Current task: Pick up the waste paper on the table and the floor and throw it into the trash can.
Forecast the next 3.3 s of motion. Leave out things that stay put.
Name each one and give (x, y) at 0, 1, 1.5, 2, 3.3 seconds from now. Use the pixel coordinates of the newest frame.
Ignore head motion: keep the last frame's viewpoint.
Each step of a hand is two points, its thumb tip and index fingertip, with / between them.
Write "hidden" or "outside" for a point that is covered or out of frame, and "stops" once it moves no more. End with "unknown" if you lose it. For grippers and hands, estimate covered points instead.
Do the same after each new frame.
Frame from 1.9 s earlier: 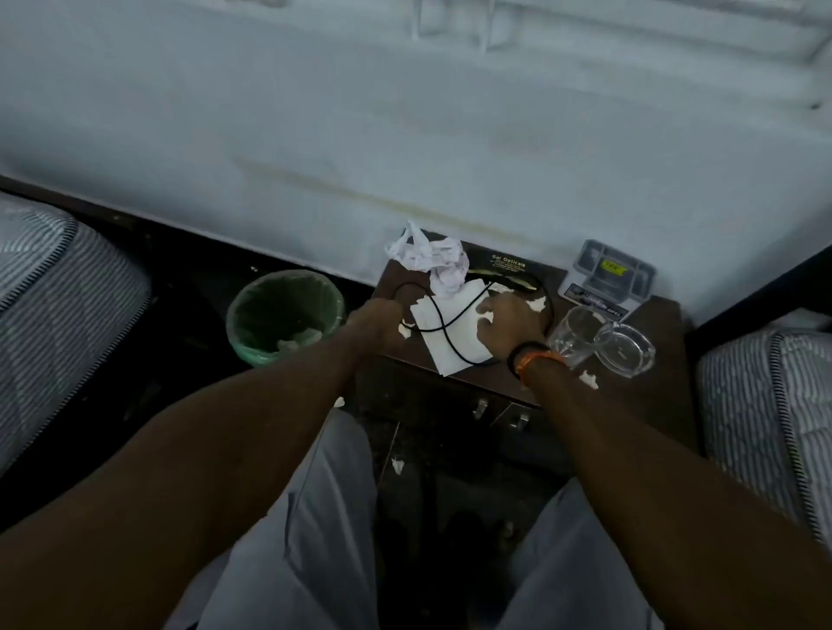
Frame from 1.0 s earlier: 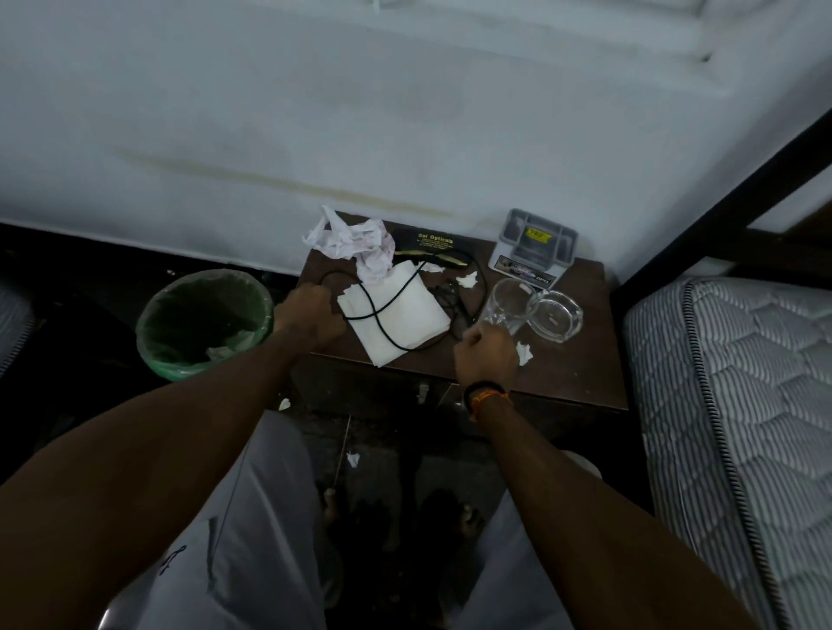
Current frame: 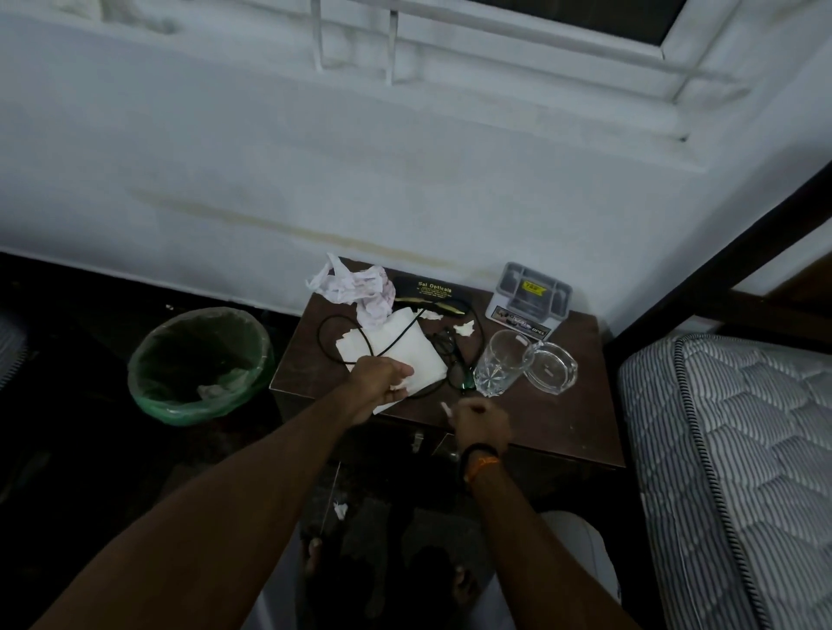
white paper scrap: (398, 384) (389, 333) (363, 330) (331, 328) (280, 344)
white paper scrap: (430, 314) (430, 314) (428, 312) (424, 317) (331, 314)
left hand: (400, 382)/(413, 377) (394, 328)/(397, 322) (368, 326)/(380, 315) (337, 324)/(353, 313) (289, 333)/(308, 320)
right hand: (454, 405)/(451, 402) (442, 330)/(453, 326) (445, 317)/(445, 317) (424, 314)/(426, 314) (344, 316)/(328, 304)

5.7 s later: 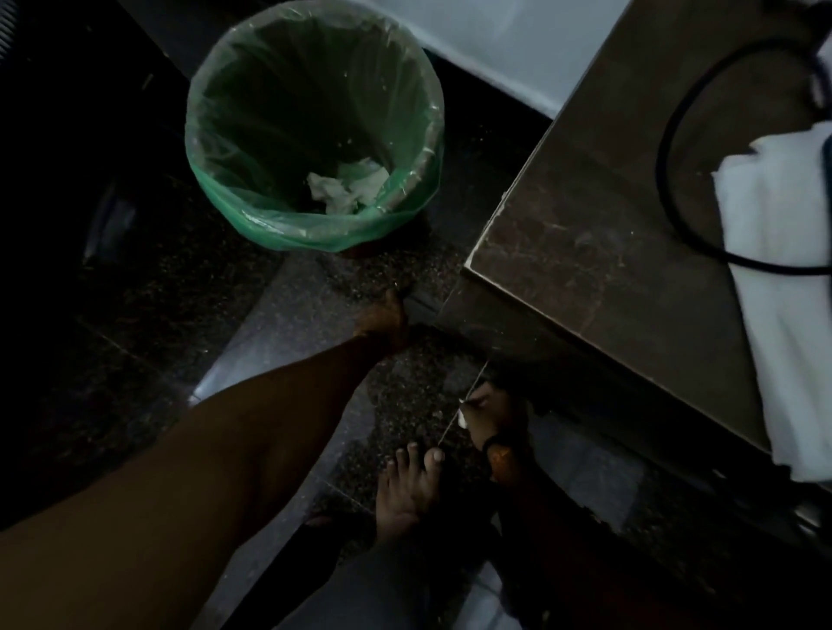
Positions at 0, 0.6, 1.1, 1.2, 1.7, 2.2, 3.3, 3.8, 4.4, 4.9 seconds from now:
white paper scrap: hidden hidden (387, 413) (387, 413) (387, 413) hidden (325, 380) hidden hidden hidden

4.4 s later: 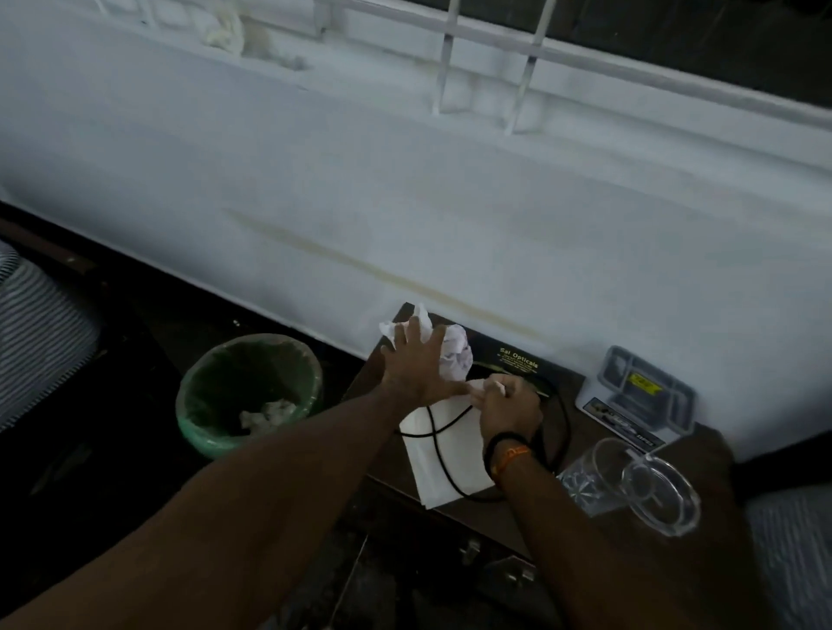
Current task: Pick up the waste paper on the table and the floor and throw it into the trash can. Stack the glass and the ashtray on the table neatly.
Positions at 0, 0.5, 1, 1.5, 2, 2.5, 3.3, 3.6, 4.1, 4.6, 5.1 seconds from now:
crumpled white plastic bag: (439, 347) (446, 333) (350, 296) (237, 360) (248, 395) (270, 404) stops
clear drinking glass: (598, 477) (598, 477) (598, 477) (598, 477) (598, 477) (598, 477) (598, 477) (598, 477) (595, 471) (593, 466) (655, 457)
left hand: (473, 389)/(442, 331) (454, 340)/(437, 328) (340, 293)/(330, 292) (220, 352)/(212, 351) (238, 370)/(217, 371) (250, 368)/(252, 365) (425, 387)/(427, 390) (449, 419)/(454, 419) (532, 420)/(537, 423) (542, 475)/(552, 431) (571, 476)/(583, 442)
right hand: (486, 384)/(483, 380) (492, 373)/(488, 369) (405, 346)/(407, 348) (266, 369)/(262, 373) (261, 371)/(266, 371) (290, 359)/(281, 351) (499, 405)/(485, 396) (493, 452)/(476, 435) (594, 444)/(579, 423) (566, 475)/(651, 450) (654, 452)/(726, 443)

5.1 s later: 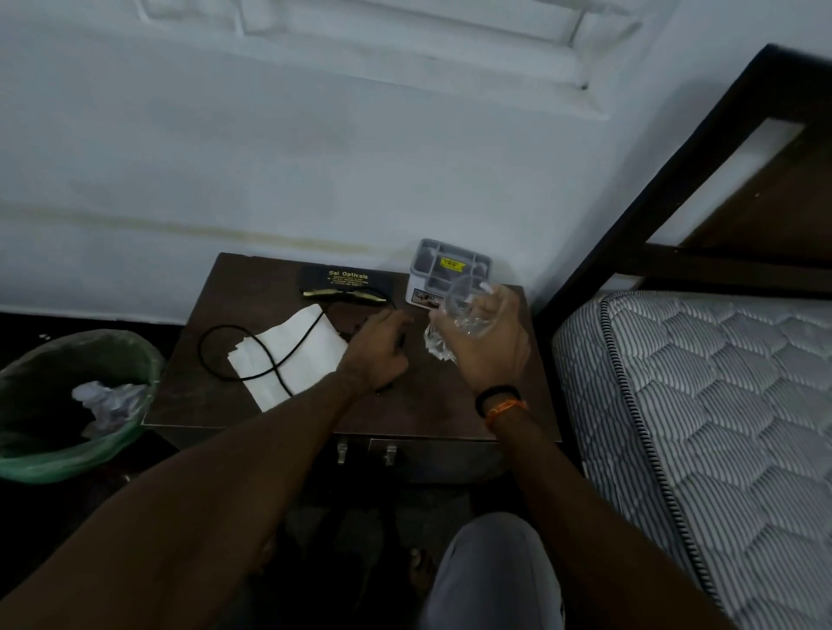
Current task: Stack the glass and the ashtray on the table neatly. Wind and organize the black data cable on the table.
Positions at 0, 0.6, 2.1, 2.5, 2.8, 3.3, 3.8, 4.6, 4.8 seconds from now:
clear drinking glass: (459, 318) (497, 315) (511, 327) stops
black data cable: (276, 368) (276, 368) (276, 368) (276, 368) (276, 368) (316, 401) (313, 357) (278, 306) (285, 311)
left hand: (399, 357)/(406, 327) (479, 368)/(465, 322) (430, 350)/(424, 327) (348, 340)/(349, 337) (301, 343)/(304, 341) (291, 353)/(297, 350) (342, 345)/(336, 346) (256, 214)/(276, 209) (267, 237)/(294, 236)
right hand: (436, 312)/(487, 287) (474, 310)/(522, 288) (491, 309)/(548, 293) (440, 308)/(443, 303) (397, 340)/(391, 339) (368, 354)/(379, 351) (332, 303)/(331, 306) (284, 234)/(264, 225) (302, 258)/(286, 250)

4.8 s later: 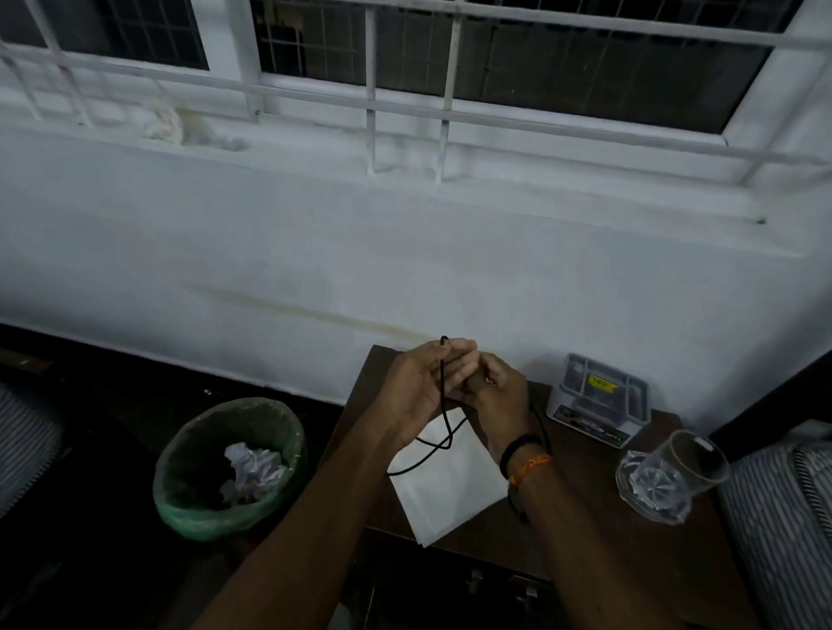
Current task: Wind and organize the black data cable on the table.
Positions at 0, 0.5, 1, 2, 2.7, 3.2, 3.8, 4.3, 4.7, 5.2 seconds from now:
black data cable: (445, 418) (456, 432) (459, 436) (462, 433) (460, 421) (483, 455) (485, 455) (455, 432) (436, 379) (422, 362)
left hand: (449, 352)/(471, 352) (449, 358)/(479, 369) (457, 366)/(479, 371) (466, 372)/(488, 378) (443, 358)/(473, 360) (442, 357)/(464, 358) (447, 363)/(469, 365) (460, 410)/(470, 417) (434, 362)/(449, 369) (426, 350)/(432, 335)
right hand: (468, 371)/(456, 362) (475, 387)/(476, 380) (474, 382)/(471, 386) (483, 406)/(482, 399) (461, 405)/(451, 423) (482, 408)/(479, 432) (469, 407)/(462, 424) (460, 389)/(456, 387) (450, 371)/(447, 344) (435, 386)/(436, 398)

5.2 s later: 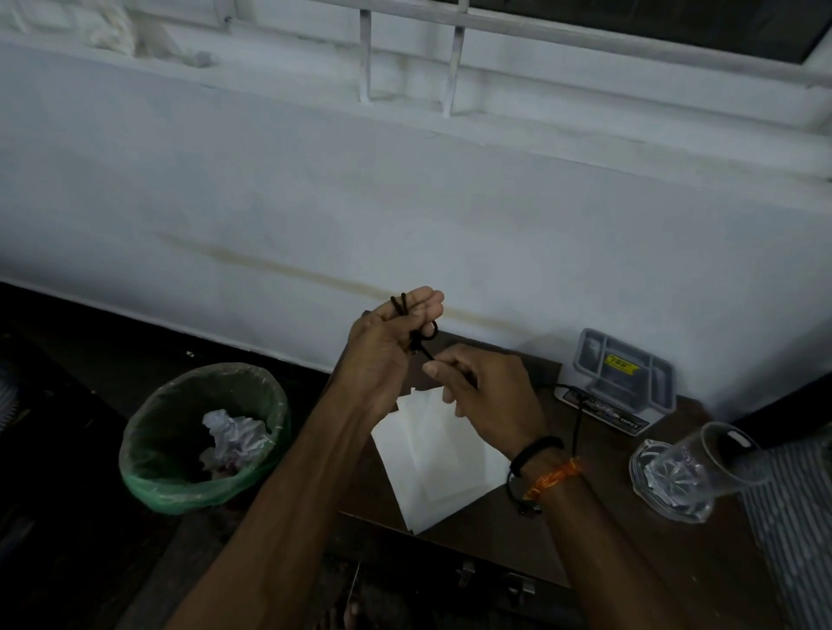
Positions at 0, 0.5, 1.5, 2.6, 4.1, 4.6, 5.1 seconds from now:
black data cable: (417, 331) (432, 343) (416, 311) (417, 321) (450, 361) (449, 355) (437, 343)
left hand: (423, 317)/(431, 300) (440, 355)/(463, 353) (399, 289)/(435, 283) (414, 304)/(427, 299) (454, 367)/(477, 364) (458, 374)/(476, 374) (438, 346)/(466, 334)
right hand: (432, 361)/(433, 375) (465, 352)/(478, 376) (456, 356)/(466, 397) (443, 364)/(443, 395) (479, 354)/(488, 377) (472, 348)/(461, 341) (442, 382)/(440, 364)

